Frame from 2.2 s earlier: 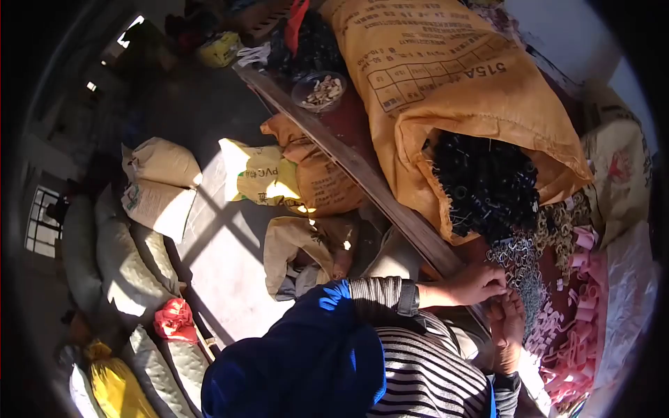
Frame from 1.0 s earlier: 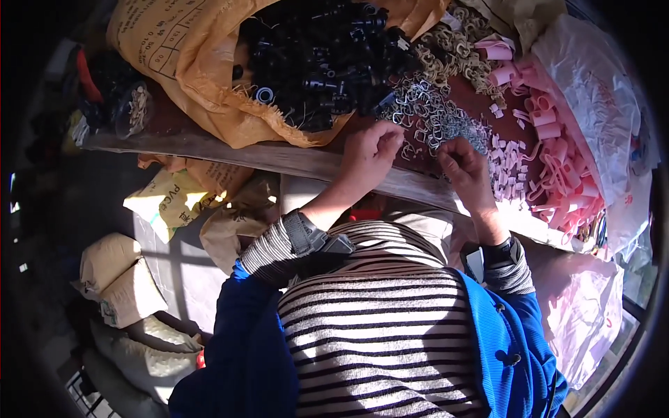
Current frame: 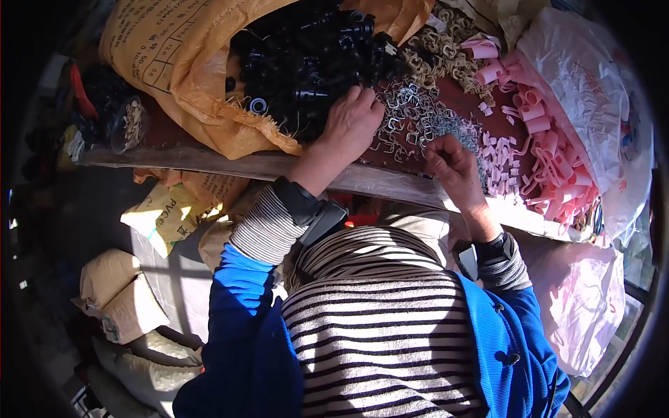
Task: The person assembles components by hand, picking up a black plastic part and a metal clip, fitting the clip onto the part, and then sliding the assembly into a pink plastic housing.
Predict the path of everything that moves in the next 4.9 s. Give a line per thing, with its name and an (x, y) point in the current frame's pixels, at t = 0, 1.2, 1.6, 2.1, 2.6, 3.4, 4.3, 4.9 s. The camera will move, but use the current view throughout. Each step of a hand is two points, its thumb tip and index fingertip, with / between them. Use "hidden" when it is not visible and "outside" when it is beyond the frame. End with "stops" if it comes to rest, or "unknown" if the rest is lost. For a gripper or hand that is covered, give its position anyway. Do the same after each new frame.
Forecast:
black plastic part: hidden (375, 162) (374, 170) (382, 173) (371, 158) (363, 152) (366, 150) (370, 155)
metal clip: hidden hidden hidden hidden hidden hidden (397, 148) (387, 160)
left hand: (363, 119)/(377, 103) (369, 151)/(385, 150) (366, 157)/(379, 151) (377, 174)/(389, 165) (357, 163)/(371, 156) (351, 157)/(363, 150) (354, 156)/(366, 145) (354, 160)/(369, 150)
right hand: (429, 154)/(431, 156) (390, 169)/(393, 162) (386, 176)/(387, 170) (391, 180)/(390, 175) (395, 141)/(399, 135) (403, 130)/(405, 128) (404, 143)/(399, 148) (393, 159)/(389, 162)

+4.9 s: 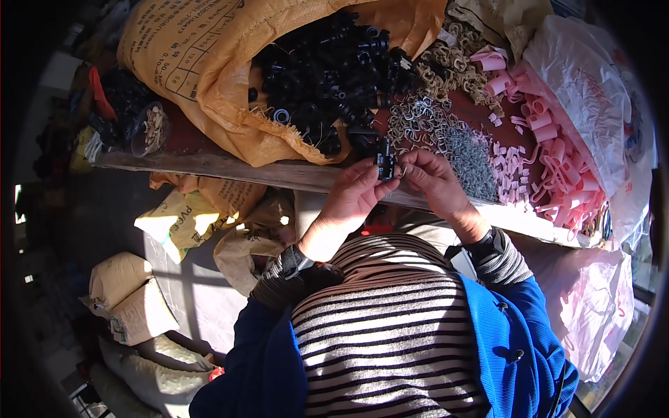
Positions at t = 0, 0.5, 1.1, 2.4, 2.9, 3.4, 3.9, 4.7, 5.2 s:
beige plastic latch: hidden hidden hidden hidden (403, 166) (392, 174) (388, 171) (383, 166) (380, 164)
right hand: (407, 167)/(403, 170) (409, 166)/(409, 170) (401, 181)/(405, 175) (406, 166)/(407, 169) (412, 163)/(405, 152) (399, 169)/(398, 153) (491, 119)/(493, 115) (497, 123)/(494, 109) (496, 124)/(496, 111)

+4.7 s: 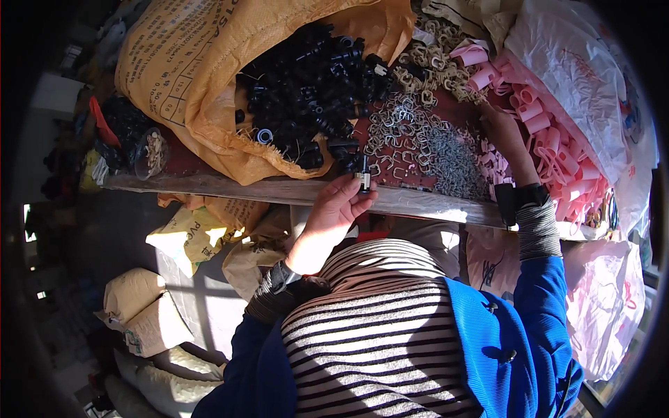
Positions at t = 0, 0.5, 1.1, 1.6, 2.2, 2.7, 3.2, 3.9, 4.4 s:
black plastic part: (363, 169) (360, 167) (445, 155) (444, 160) (415, 163) (396, 154) (426, 169) (431, 167) (429, 181)
beige plastic latch: (363, 176) (360, 174) (445, 167) hidden hidden hidden hidden hidden hidden
small pink button: hidden hidden (456, 166) (439, 170) (409, 167) (391, 161) (421, 172) (426, 173) (425, 180)
pink plastic housing: hidden hidden hidden hidden hidden hidden (458, 171) (497, 171) (460, 183)
right hand: (486, 119)/(481, 105) (485, 120)/(484, 107) (460, 169)/(457, 158) (443, 175)/(450, 162) (524, 129)/(538, 120) (500, 128)/(515, 112) (454, 188)/(455, 160) (490, 186)/(492, 161) (453, 200)/(456, 172)

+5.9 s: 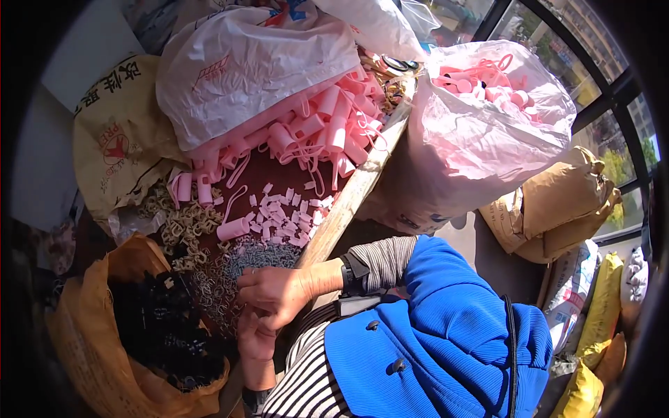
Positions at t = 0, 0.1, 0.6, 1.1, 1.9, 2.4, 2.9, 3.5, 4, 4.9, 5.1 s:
black plastic part: hidden hidden hidden hidden hidden hidden hidden (181, 351) (225, 331) (234, 320) (232, 320)
left hand: (251, 316)/(256, 292) (251, 315)/(256, 291) (213, 308)/(222, 280) (208, 306)/(221, 259) (178, 315)/(165, 305) (170, 327)/(160, 319) (182, 334)/(173, 327) (173, 354)/(175, 344) (222, 328)/(227, 317) (242, 310)/(242, 309) (240, 309)/(241, 309)
right hand: (265, 319)/(252, 303) (265, 319)/(251, 305) (255, 331)/(239, 317) (263, 332)/(243, 319) (288, 177)/(278, 162) (274, 225)/(267, 218) (259, 266)/(252, 264) (257, 297)/(251, 294) (256, 297)/(249, 291) (244, 307)/(249, 310) (245, 311)/(245, 308)

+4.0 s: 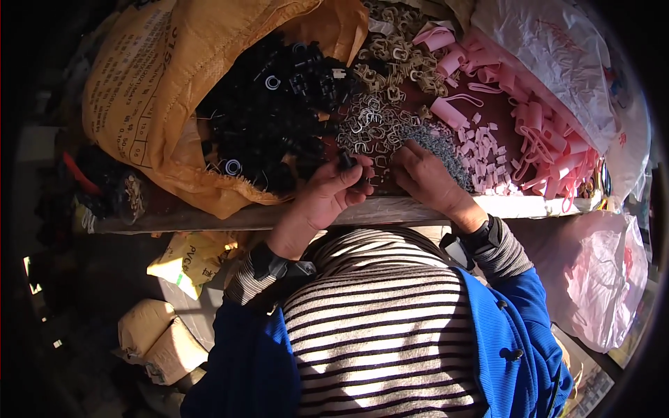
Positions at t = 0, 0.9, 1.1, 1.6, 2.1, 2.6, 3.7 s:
black plastic part: (350, 167) (366, 168) (363, 166) (366, 164) (367, 160) (370, 159) (372, 163)
left hand: (356, 163)/(365, 159) (387, 171)/(385, 170) (385, 168)/(384, 168) (389, 164)/(386, 165) (390, 160)/(387, 164) (395, 162)/(390, 165) (393, 165)/(390, 167)
right hand: (397, 174)/(399, 164) (397, 172)/(393, 178) (392, 176)/(392, 173) (394, 172)/(393, 173) (395, 171)/(390, 173) (402, 164)/(393, 170) (403, 172)/(404, 169)

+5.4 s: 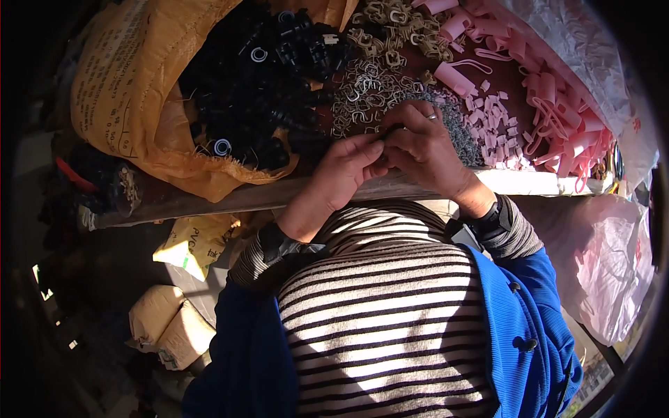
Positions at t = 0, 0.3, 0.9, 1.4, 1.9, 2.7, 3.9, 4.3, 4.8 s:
black plastic part: (383, 141) (344, 124) (334, 122) (357, 135) (359, 133) (368, 129) (348, 119) (355, 115) (329, 117)
left hand: (377, 143)/(389, 136) (331, 129)/(344, 123) (320, 128)/(336, 119) (336, 136)/(360, 126) (338, 134)/(362, 133) (352, 135)/(367, 127) (359, 120)/(362, 123) (360, 118)/(364, 121) (330, 126)/(335, 121)
right hand: (396, 152)/(396, 146) (378, 121)/(375, 111) (378, 117)/(378, 111) (387, 134)/(383, 139) (384, 146)/(378, 142) (385, 135)/(382, 136) (461, 82)/(461, 67) (444, 109)/(444, 100) (445, 113)/(444, 106)

